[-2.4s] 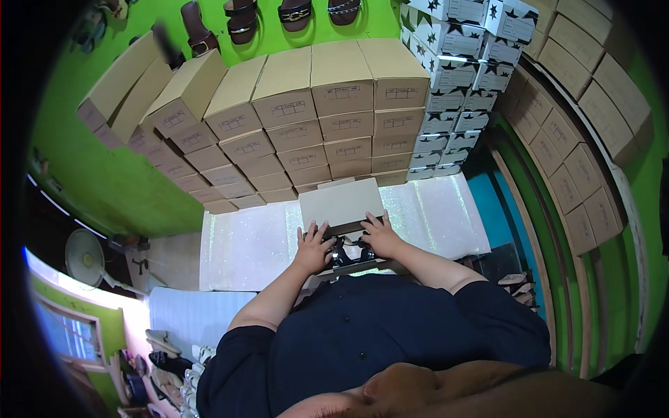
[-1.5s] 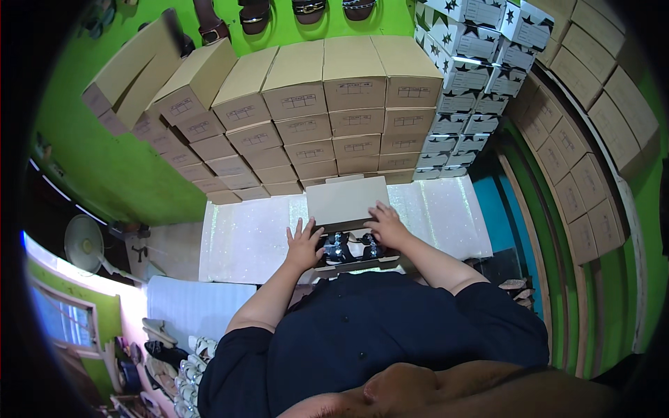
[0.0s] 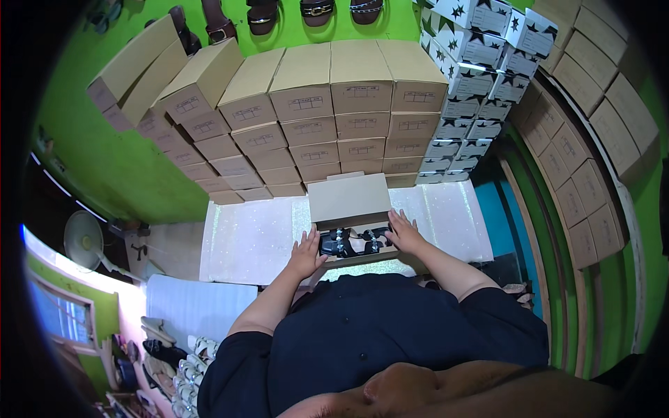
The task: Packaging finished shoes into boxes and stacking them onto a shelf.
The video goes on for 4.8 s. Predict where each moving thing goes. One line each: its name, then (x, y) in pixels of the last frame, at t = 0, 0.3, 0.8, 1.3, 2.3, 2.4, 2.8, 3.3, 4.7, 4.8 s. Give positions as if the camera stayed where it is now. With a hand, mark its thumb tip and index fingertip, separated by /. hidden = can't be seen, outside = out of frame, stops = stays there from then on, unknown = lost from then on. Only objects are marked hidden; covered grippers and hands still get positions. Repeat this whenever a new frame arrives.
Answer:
brown cardboard shoe box: (353, 225) (354, 225) (356, 238) (358, 238) (355, 236) (355, 236) (349, 235) (334, 234) (307, 237) (316, 237)
right hand: (387, 239)/(389, 215) (389, 201)/(391, 198) (403, 213)/(391, 210) (400, 215)/(390, 213) (397, 216)/(385, 219) (398, 218)/(389, 218) (395, 243)/(390, 216) (378, 246)/(353, 219) (339, 248)/(325, 209) (348, 253)/(336, 213)

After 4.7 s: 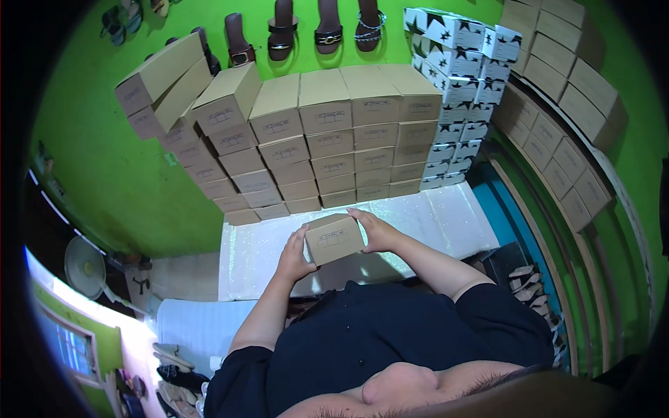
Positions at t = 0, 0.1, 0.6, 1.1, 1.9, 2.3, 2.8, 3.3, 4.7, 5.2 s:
brown cardboard shoe box: (334, 238) (344, 236) (495, 214) (615, 259) (600, 238) stops
brown cardboard shoe box: (156, 73) (156, 73) (156, 73) (156, 73) (156, 73) (156, 73) (156, 73) (156, 73) (160, 68) (172, 73)
left hand: (318, 262)/(308, 226) (326, 260)/(318, 222) (432, 252)/(438, 209) (480, 252)/(490, 215) (471, 262)/(481, 229) (470, 263)/(479, 230) (461, 266)/(470, 233) (419, 259)/(421, 225) (159, 86)/(114, 87) (175, 113)/(114, 120)
right hand: (363, 248)/(349, 212) (373, 250)/(361, 213) (501, 256)/(518, 227) (597, 298)/(625, 277) (583, 268)/(601, 249) (582, 266)/(603, 246) (583, 264)/(604, 245) (557, 233)/(579, 221) (421, 198)/(423, 169) (444, 210)/(452, 181)

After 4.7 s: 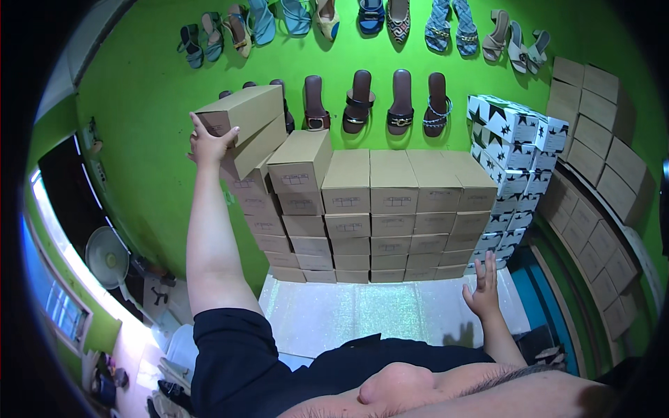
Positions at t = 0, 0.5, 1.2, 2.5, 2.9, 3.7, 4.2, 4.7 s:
brown cardboard shoe box: (239, 112) (261, 127) (356, 315) (420, 306) (429, 316) stops
left hand: (236, 130)/(189, 113) (256, 167)/(192, 152) (357, 344)/(318, 331) (387, 325)/(378, 307) (404, 344)/(401, 330) (405, 344)/(394, 344) (396, 343)/(394, 336) (391, 344)/(394, 336)
right hand: (468, 285)/(475, 260) (487, 296)/(498, 271) (479, 305)/(483, 283) (436, 318)/(429, 308) (450, 290)/(446, 283) (454, 320)/(457, 303) (455, 323)/(459, 308) (452, 334)/(458, 308)

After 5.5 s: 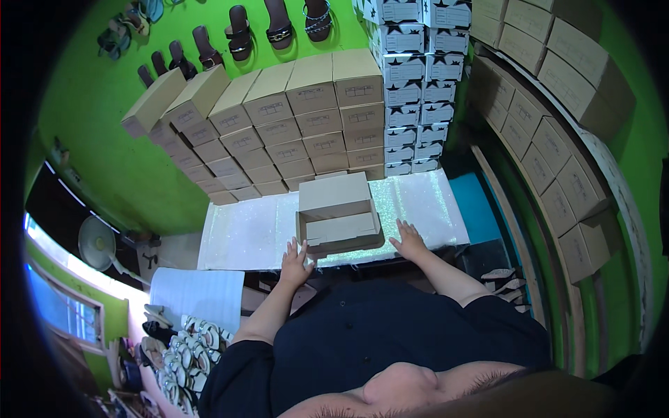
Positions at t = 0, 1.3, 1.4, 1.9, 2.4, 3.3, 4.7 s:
right hand: (389, 240)/(397, 219) (341, 337)/(350, 315) unknown

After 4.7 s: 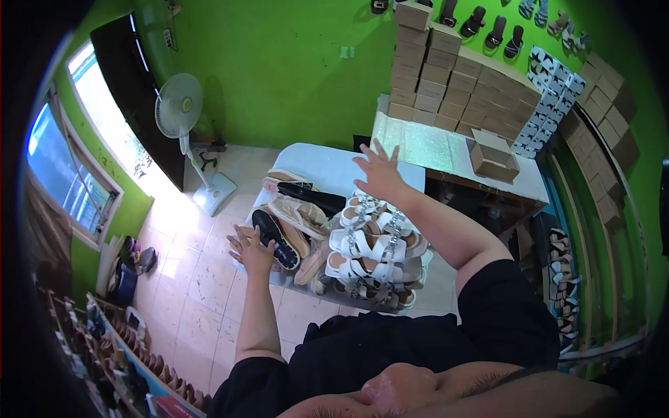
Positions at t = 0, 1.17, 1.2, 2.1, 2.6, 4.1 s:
black embroidered loafer: (311, 196) (348, 146) (359, 145) (406, 179) stops
black embroidered loafer: hidden (320, 201) (320, 201) (320, 201) (315, 199) (352, 161)
left hand: (272, 245)/(257, 229) (268, 270)/(252, 250) (269, 269)/(253, 250) (292, 258)/(277, 238) (317, 251)/(302, 223) (316, 249)/(303, 225)
right hand: (358, 185)/(356, 162) (365, 149)/(368, 142) (374, 150)/(377, 143) (408, 176)/(408, 172) (323, 203)/(309, 193) (370, 159)/(365, 156)

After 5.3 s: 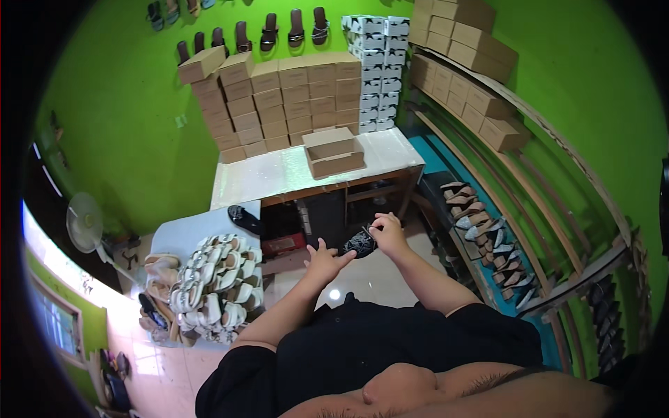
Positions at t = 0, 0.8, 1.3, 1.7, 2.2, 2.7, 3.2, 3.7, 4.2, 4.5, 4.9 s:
black embroidered loafer: (246, 219) (246, 219) (246, 219) (246, 219) (246, 219) (246, 219) (246, 219) (246, 211) (247, 203) (277, 157) (316, 136)
black embroidered loafer: (361, 242) (332, 177) (340, 152) (338, 147) (332, 149) (335, 160) (332, 159) (332, 161) (329, 155) (333, 145) (347, 142)
left hand: (352, 257)/(340, 253) (306, 168)/(310, 175) (290, 170)/(282, 168) (317, 163)/(320, 141) (316, 163)/(314, 156) (320, 166)/(317, 160) (312, 162)/(306, 156) (252, 204)/(227, 201) (254, 209)/(228, 207) (280, 156)/(255, 158) (321, 137)/(299, 133)
right hand: (371, 229)/(374, 227) (355, 199)/(362, 185) (362, 165)/(367, 155) (361, 156)/(357, 150) (353, 156)/(347, 147) (354, 165)/(353, 161) (354, 164)/(354, 160) (350, 158)/(349, 151) (337, 149)/(336, 144) (322, 159)/(320, 154) (326, 150)/(328, 145)

